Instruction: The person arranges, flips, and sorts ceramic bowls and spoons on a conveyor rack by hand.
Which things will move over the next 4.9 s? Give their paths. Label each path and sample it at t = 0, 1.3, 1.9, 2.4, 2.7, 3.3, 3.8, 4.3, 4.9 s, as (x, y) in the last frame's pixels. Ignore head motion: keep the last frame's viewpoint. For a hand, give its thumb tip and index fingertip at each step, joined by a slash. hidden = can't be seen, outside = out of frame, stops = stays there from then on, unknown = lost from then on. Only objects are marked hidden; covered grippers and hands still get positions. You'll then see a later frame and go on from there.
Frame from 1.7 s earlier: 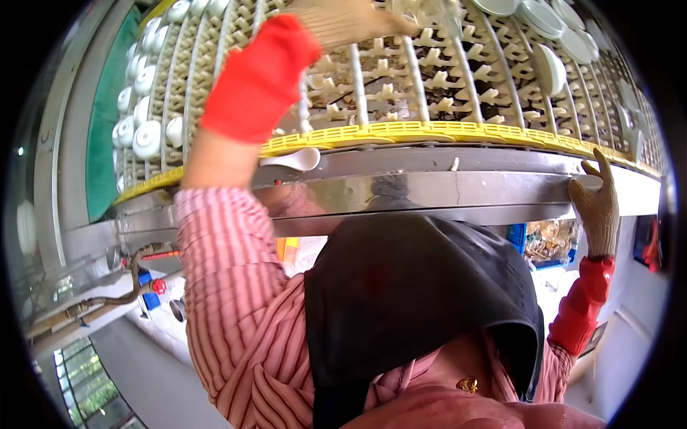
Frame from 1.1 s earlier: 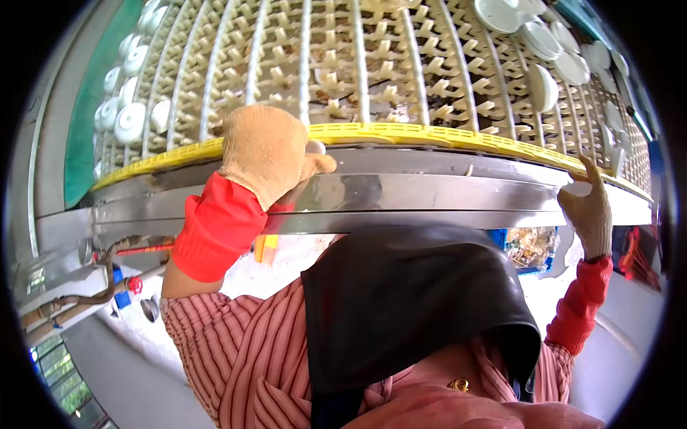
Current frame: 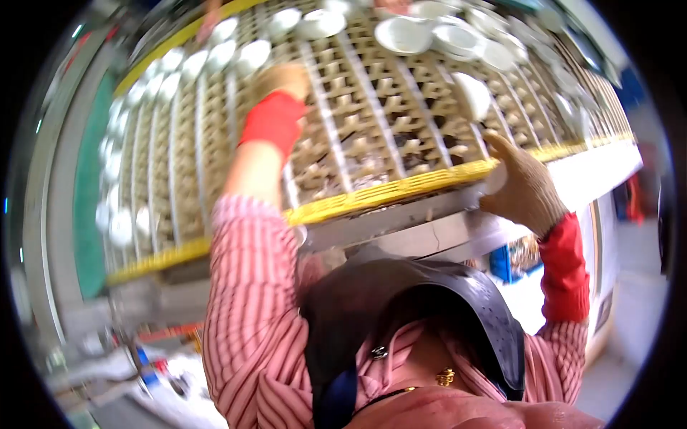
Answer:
white ceramic spoon: (299, 234) (327, 220) (307, 156) (310, 175) (313, 189) hidden hidden hidden hidden
small white cup: (494, 178) hidden (298, 123) stops
white ceramic bowl: (404, 35) (404, 35) (394, 39) (382, 48) (343, 91) stops
white ceramic bowl: hidden hidden hidden hidden (457, 46) (439, 51) (332, 53) stops
white ceramic bowl: hidden hidden hidden hidden hidden hidden (470, 55) (448, 37) (385, 73)
left hand: (298, 70)/(297, 72) (310, 234)/(293, 243) (277, 166)/(264, 171) (311, 179)/(303, 182) (288, 157)/(276, 165) (366, 152)/(343, 139) (470, 148)/(467, 131) (476, 132)/(472, 103) (449, 119)/(458, 80)
right hand: (486, 197)/(486, 133) (305, 113)/(278, 109) (393, 57)/(392, 43) (375, 40)/(371, 37) (393, 40)/(392, 34) (424, 48)/(420, 35) (391, 39)/(391, 22) (442, 57)/(440, 42) (419, 30)/(416, 10)

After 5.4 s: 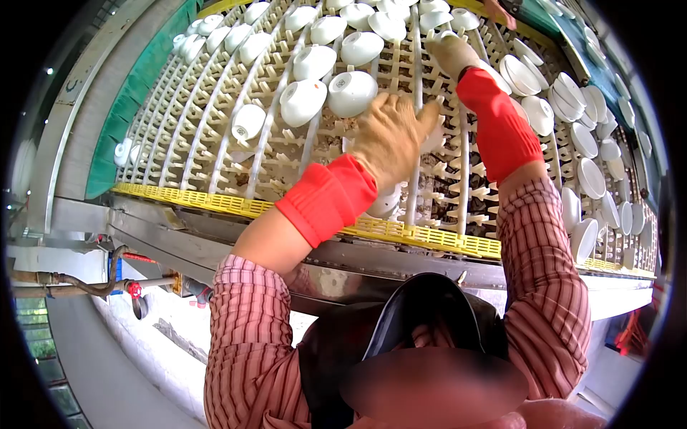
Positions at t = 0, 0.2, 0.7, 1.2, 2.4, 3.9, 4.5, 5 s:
shallow white bowl: (432, 137) (429, 118) (262, 51) (276, 74) (276, 74) hidden hidden hidden
white ceramic bowl: (442, 41) (407, 44) (403, 73) stops
white ceramic bowl: hidden hidden (484, 73) (410, 109) (400, 129) stops
white ceramic bowl: hidden hidden hidden hidden hidden (589, 110) (570, 133) (422, 132)
left hand: (406, 126)/(429, 102) (404, 111)/(420, 93) (265, 64)/(268, 40) (350, 113)/(344, 89) (257, 140)/(245, 149) (366, 142)/(346, 136) (414, 150)/(400, 147) (415, 147)/(401, 148)
right hand: (430, 46)/(434, 43) (424, 42)/(425, 40) (466, 84)/(481, 78) (452, 79)/(438, 86) (520, 104)/(534, 81) (569, 99)/(574, 96) (565, 119)/(559, 112) (545, 73)/(552, 62)

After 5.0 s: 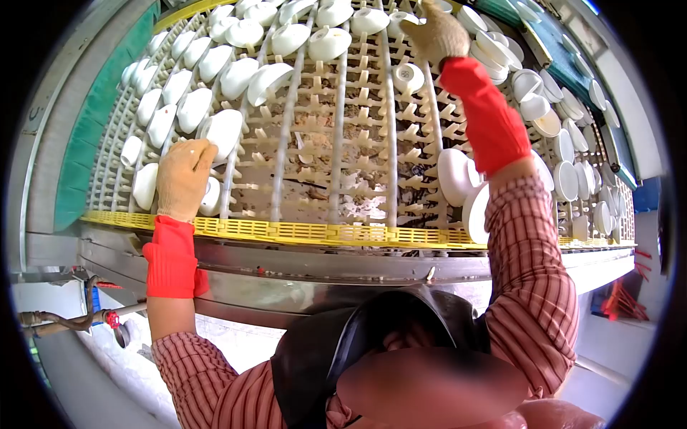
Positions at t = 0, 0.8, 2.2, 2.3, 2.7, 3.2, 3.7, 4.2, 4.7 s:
white ceramic bowl: (478, 212) (478, 212) (488, 212) (483, 217) (298, 98) (310, 99) stops
white ceramic bowl: hidden hidden (447, 72) (452, 74) (396, 95) (386, 165) (374, 148) stops
sauce-stained white bowl: hidden hidden (492, 70) (492, 70) (492, 70) (479, 63) (483, 99) (488, 107) (476, 115)
white ceramic bowl: hidden hidden hidden hidden hidden hidden (509, 89) (517, 106) (469, 45)
white ceramic bowl: hidden (494, 167) (494, 167) (494, 167) (494, 167) (494, 167) (494, 167) (494, 167) (512, 179)
left hand: (213, 151)/(205, 155) (391, 182)/(361, 126) (471, 231)/(472, 215) (468, 237)/(471, 215) (294, 106)/(264, 102) (409, 148)/(395, 111) (471, 187)/(454, 137) (485, 132)/(479, 109) (505, 175)/(515, 167)
right hand: (402, 21)/(416, 8) (487, 44)/(502, 36) (455, 79)/(458, 56) (462, 73)/(461, 51) (411, 101)/(396, 58) (467, 85)/(474, 81) (492, 121)/(496, 116) (512, 127)/(512, 107) (502, 50)/(490, 48)

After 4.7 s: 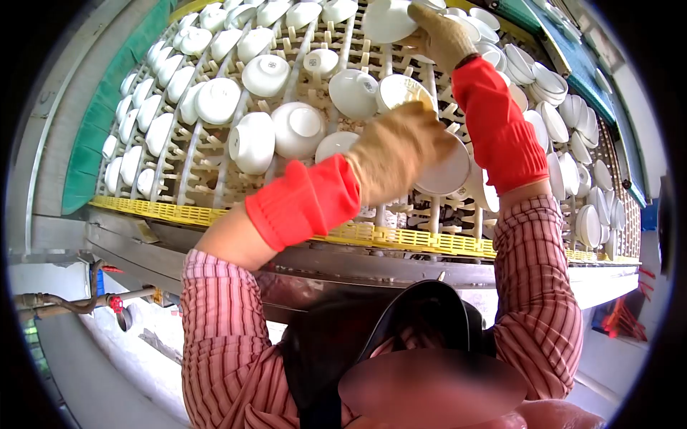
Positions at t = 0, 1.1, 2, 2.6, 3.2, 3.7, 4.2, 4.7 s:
sauce-stained white bowl: (406, 97) (406, 97) (395, 92) (381, 89) (410, 141) (505, 125) (524, 158) (489, 152)
white ceramic bowl: (443, 166) (165, 148) (192, 160) stops
left hand: (411, 158)/(429, 147) (155, 164)/(149, 171) (173, 139)/(168, 144) (386, 90)/(359, 99) (455, 91)/(426, 100) (564, 167)/(570, 143) (573, 181)/(570, 156) (541, 152)/(524, 136)
right hand: (418, 15)/(414, 18) (497, 108)/(505, 84) (392, 93)/(406, 51) (389, 102)/(394, 76) (422, 119)/(426, 104) (520, 139)/(521, 113) (509, 203)/(506, 189) (526, 179)/(518, 173)

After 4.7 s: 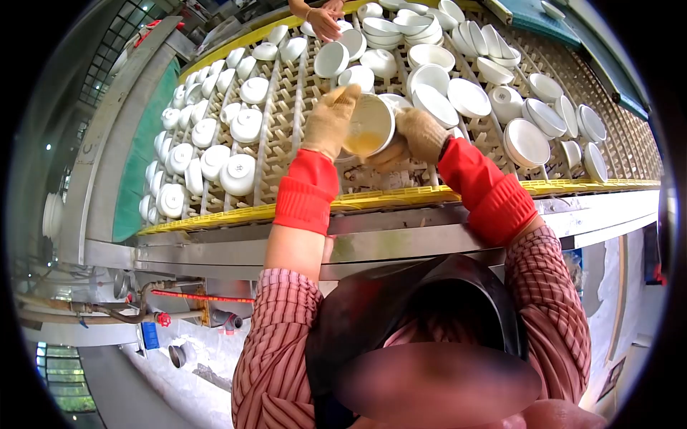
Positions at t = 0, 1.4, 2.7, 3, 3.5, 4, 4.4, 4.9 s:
sauce-stained white bowl: (365, 125) (387, 124) (379, 120) (376, 131) (260, 176) (266, 169) stops
white ceramic bowl: (329, 138) (329, 138) (311, 90) (302, 118) stops
white ceramic bowl: hidden (432, 109) hidden (418, 87) (427, 89) (427, 89) (427, 89) (438, 88)
left hand: (362, 99)/(357, 95) (286, 96)/(273, 93) (398, 141)/(385, 142) (378, 101)/(377, 114) (238, 155)/(240, 166) (407, 130)/(390, 102) (374, 103)/(363, 108) (444, 80)/(423, 70)
right hand: (393, 133)/(389, 131) (634, 157)/(630, 151) (357, 79)/(349, 58) (422, 98)/(416, 54) (456, 107)/(454, 69) (484, 104)/(487, 98) (443, 71)/(445, 51) (483, 115)/(490, 110)

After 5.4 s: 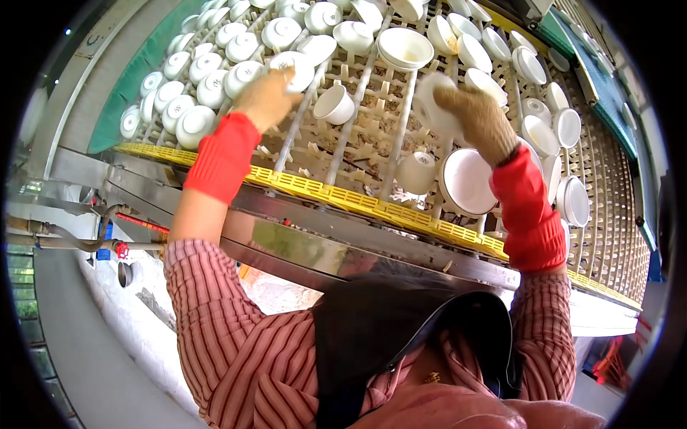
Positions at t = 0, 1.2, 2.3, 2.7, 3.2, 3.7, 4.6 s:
white ceramic bowl: (438, 103) (392, 98) (377, 108) (377, 108) (377, 108) hidden hidden
white ceramic bowl: hidden (548, 141) (511, 98) (446, 96) stops
white ceramic bowl: hidden (528, 176) (528, 176) (532, 175) (530, 150) (453, 99) (453, 99)
large white bowl: (468, 181) (468, 181) (468, 181) (468, 181) (468, 181) (485, 180) (488, 183)
white ceramic bowl: hidden hidden hidden (576, 133) (576, 133) (576, 133) (548, 120)
left hand: (296, 87)/(293, 74) (399, 36)/(385, 26) (291, 82)/(263, 75) (422, 66)/(406, 55) (394, 44)/(371, 37) (483, 226)/(484, 200) (495, 173)/(467, 139)
right hand: (431, 102)/(438, 88) (470, 79)/(458, 74) (526, 102)/(519, 79) (509, 180)/(510, 143) (531, 150)/(533, 130) (528, 134)/(529, 133) (582, 119)/(559, 112)

